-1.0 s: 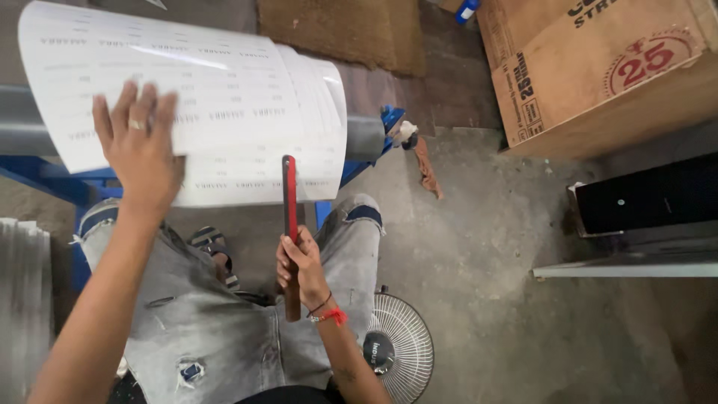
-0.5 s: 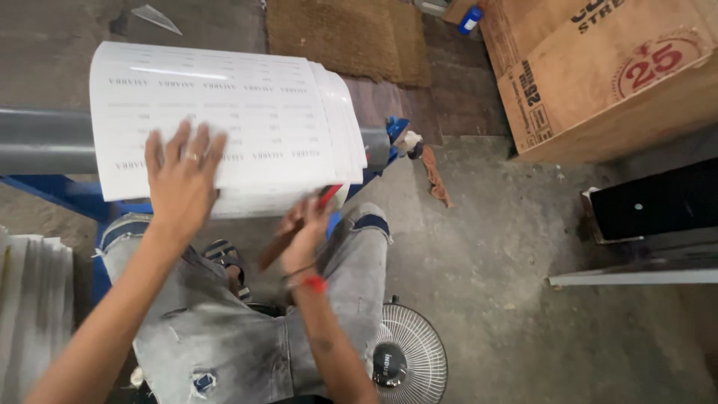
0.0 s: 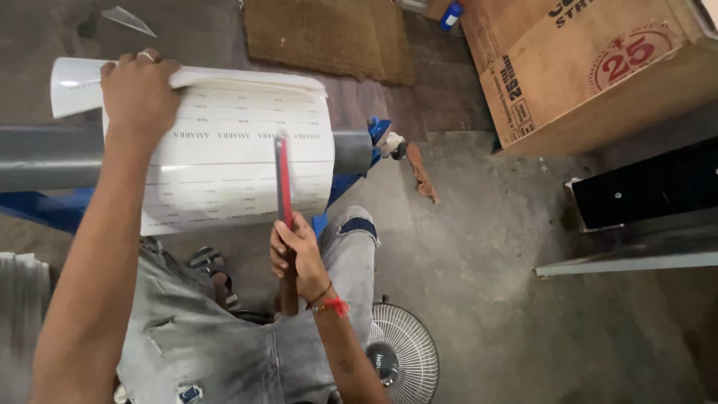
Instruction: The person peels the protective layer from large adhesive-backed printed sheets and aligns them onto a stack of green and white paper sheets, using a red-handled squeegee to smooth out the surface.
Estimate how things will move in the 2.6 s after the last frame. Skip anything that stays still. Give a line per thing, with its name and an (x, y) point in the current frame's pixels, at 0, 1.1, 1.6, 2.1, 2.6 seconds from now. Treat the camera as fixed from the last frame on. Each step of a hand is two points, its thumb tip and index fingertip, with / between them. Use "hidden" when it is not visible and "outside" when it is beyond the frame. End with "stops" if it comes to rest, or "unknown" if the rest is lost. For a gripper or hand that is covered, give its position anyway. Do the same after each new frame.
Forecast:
white printed label sheets: (185, 81) (210, 118) (190, 86) (193, 99) (207, 101)
red and black blade tool with wooden handle: (286, 224) (279, 247) (308, 254) (327, 220) (265, 239)
left hand: (170, 90)/(173, 68) (224, 192)/(209, 134) (192, 118)/(183, 88) (194, 153)/(181, 106) (197, 149)/(197, 111)
right hand: (279, 225)/(279, 227) (266, 234)/(271, 238) (303, 254)/(304, 254) (323, 209)/(323, 215) (254, 226)/(256, 232)

